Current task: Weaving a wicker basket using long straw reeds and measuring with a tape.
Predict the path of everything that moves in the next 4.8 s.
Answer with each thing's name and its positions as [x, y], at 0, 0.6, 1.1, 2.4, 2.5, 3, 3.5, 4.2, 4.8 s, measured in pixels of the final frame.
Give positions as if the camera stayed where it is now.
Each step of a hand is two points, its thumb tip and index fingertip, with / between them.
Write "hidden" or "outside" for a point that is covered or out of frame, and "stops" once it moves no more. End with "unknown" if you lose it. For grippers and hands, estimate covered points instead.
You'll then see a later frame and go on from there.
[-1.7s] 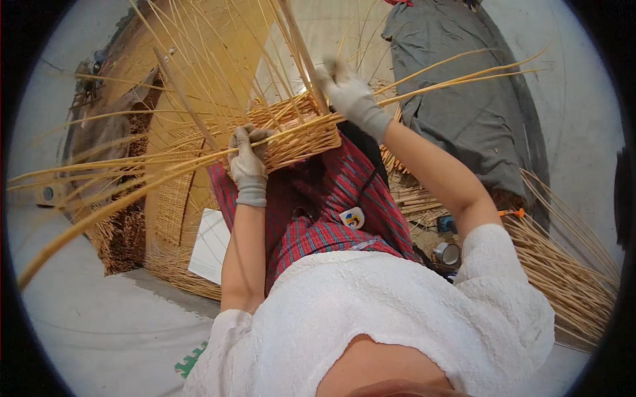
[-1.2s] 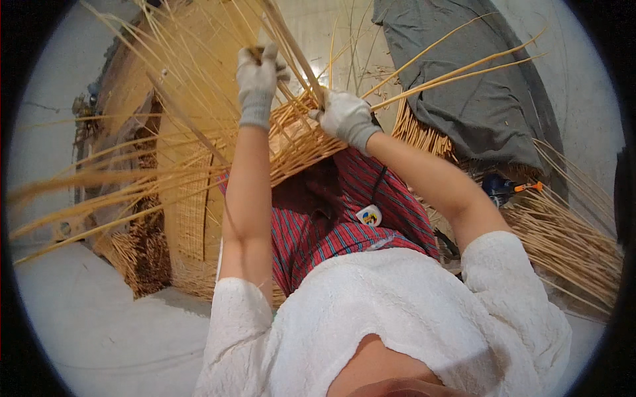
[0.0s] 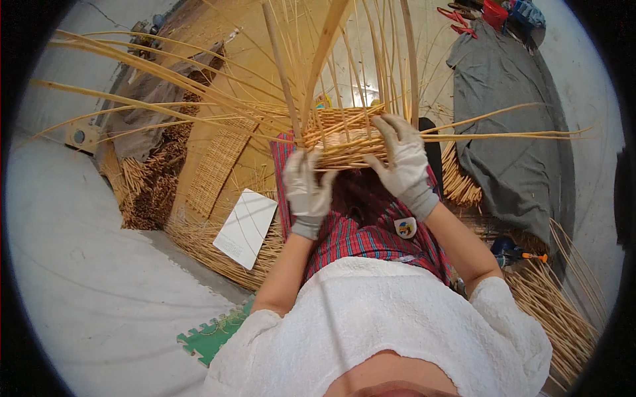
partly woven wicker basket: [345, 137] [365, 140] [358, 141] [356, 143] [354, 141] [355, 140] [356, 138] [348, 140] [351, 140]
left hand: [336, 169]/[315, 149] [316, 179]/[304, 146] [311, 178]/[296, 158] [333, 143]/[330, 154] [335, 146]/[329, 151] [337, 132]/[331, 139] [340, 135]/[328, 138] [369, 131]/[364, 135] [388, 118]/[360, 113]
right hand: [366, 154]/[378, 116] [314, 100]/[334, 113] [264, 72]/[285, 54] [339, 97]/[337, 89] [314, 85]/[316, 71] [409, 111]/[397, 112] [419, 123]/[413, 121] [381, 76]/[379, 51] [435, 115]/[430, 109]

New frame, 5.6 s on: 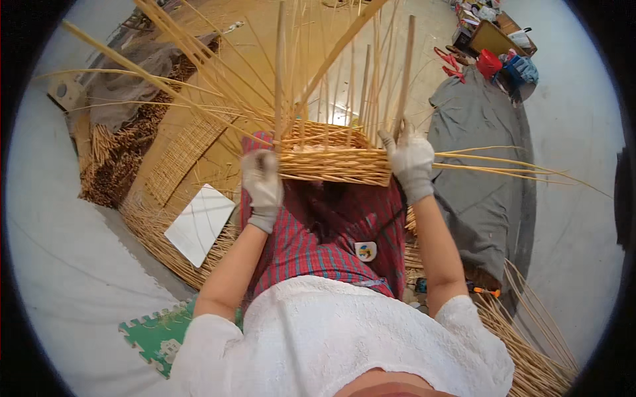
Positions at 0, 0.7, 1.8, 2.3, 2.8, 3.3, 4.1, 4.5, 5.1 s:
partly woven wicker basket: [331, 154] [359, 139] [342, 151] [334, 148] [344, 145] [333, 152] [329, 149] stops
left hand: [281, 157]/[280, 148] [302, 102]/[314, 106] [271, 127]/[296, 128] [292, 141]/[299, 135] [290, 134]/[302, 136] [259, 121]/[296, 127] [309, 176]/[291, 160] [309, 175]/[292, 161] [307, 173]/[291, 167]
right hand: [374, 144]/[394, 128] [401, 114]/[412, 117] [398, 148]/[413, 138] [266, 113]/[276, 103] [290, 147]/[295, 129] [321, 220]/[334, 217] [352, 175]/[354, 171] [329, 159]/[334, 153] [344, 136]/[340, 137]

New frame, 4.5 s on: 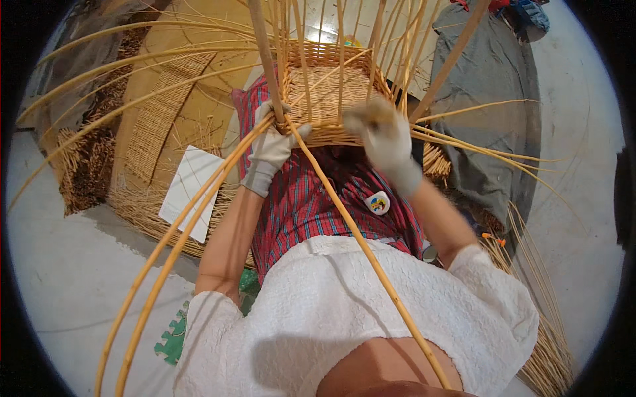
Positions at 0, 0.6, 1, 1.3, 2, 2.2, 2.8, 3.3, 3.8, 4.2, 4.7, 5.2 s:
partly woven wicker basket: [330, 96] [327, 92] [338, 95] [338, 96] [336, 94] [347, 95] [331, 96] [330, 95] [335, 95] [328, 89] [342, 92] [342, 94]
left hand: [309, 128]/[285, 111] [306, 123]/[285, 118] [308, 118]/[277, 109] [287, 121]/[272, 112] [344, 107]/[334, 119] [342, 97]/[335, 84] [388, 108]/[383, 96] [406, 129]/[400, 99] [430, 47]/[417, 42] [396, 139]/[399, 120] [285, 140]/[280, 111] [289, 140]/[276, 115]
right hand: [338, 115]/[343, 106] [357, 84]/[347, 82] [342, 113]/[334, 117] [416, 113]/[412, 111] [423, 97]/[431, 84] [450, 132]/[452, 131] [480, 109]/[487, 104] [369, 125]/[368, 107] [391, 109]/[406, 109] [403, 98]/[413, 99] [288, 58]/[317, 67] [295, 53]/[307, 43]

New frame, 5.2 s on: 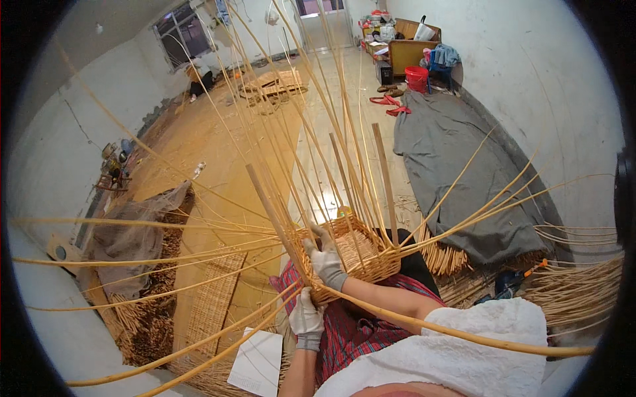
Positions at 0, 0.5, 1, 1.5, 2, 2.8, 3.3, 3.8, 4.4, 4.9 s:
left hand: [324, 304]/[307, 289] [313, 302]/[307, 303] [326, 310]/[318, 300] [339, 282]/[333, 276] [341, 268]/[336, 271] [363, 252]/[362, 256] [331, 289]/[322, 282] [321, 285]/[308, 273] [319, 294]/[316, 283] [327, 286]/[314, 283]
right hand: [303, 239]/[309, 228] [270, 228]/[279, 198] [370, 259]/[361, 278] [385, 256]/[386, 254] [405, 237]/[392, 234] [356, 208]/[344, 190] [345, 308]/[343, 302] [316, 317]/[314, 312] [373, 280]/[371, 276] [375, 252]/[378, 250]

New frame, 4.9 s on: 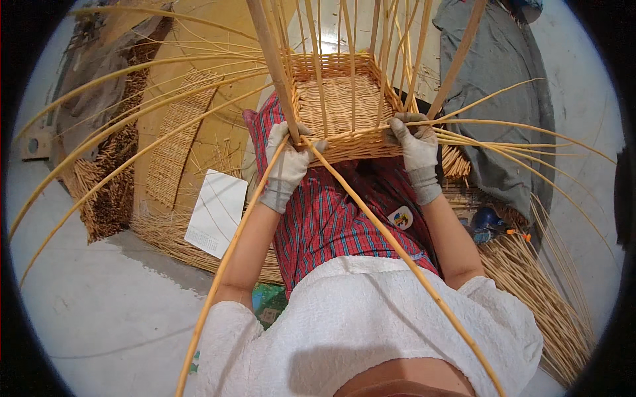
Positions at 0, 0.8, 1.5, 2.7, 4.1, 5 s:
left hand: [320, 140]/[304, 131] [318, 138]/[300, 133] [355, 118]/[353, 123] [386, 135]/[381, 121] [331, 123]/[326, 118] [332, 98]/[309, 92]
right hand: [395, 118]/[398, 116] [310, 5]/outside [371, 59]/[368, 27] [427, 120]/[434, 97] [395, 116]/[401, 111] [415, 109]/[412, 103]

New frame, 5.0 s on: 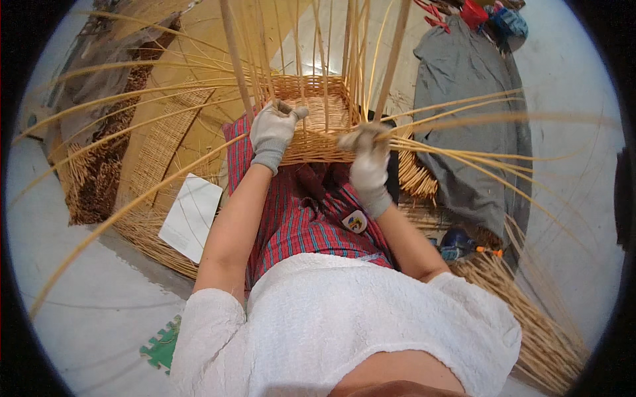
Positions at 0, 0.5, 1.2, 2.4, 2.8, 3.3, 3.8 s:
left hand: [300, 111]/[282, 105] [333, 118]/[328, 121] [227, 136]/[233, 129] [290, 142]/[274, 128] [285, 135]/[271, 126] [281, 113]/[271, 118] [317, 118]/[306, 127]
right hand: [370, 119]/[368, 114] [356, 71]/[360, 44] [353, 151]/[342, 162] [334, 169]/[328, 162] [276, 68]/[285, 31] [367, 123]/[368, 120] [335, 64]/[341, 46]

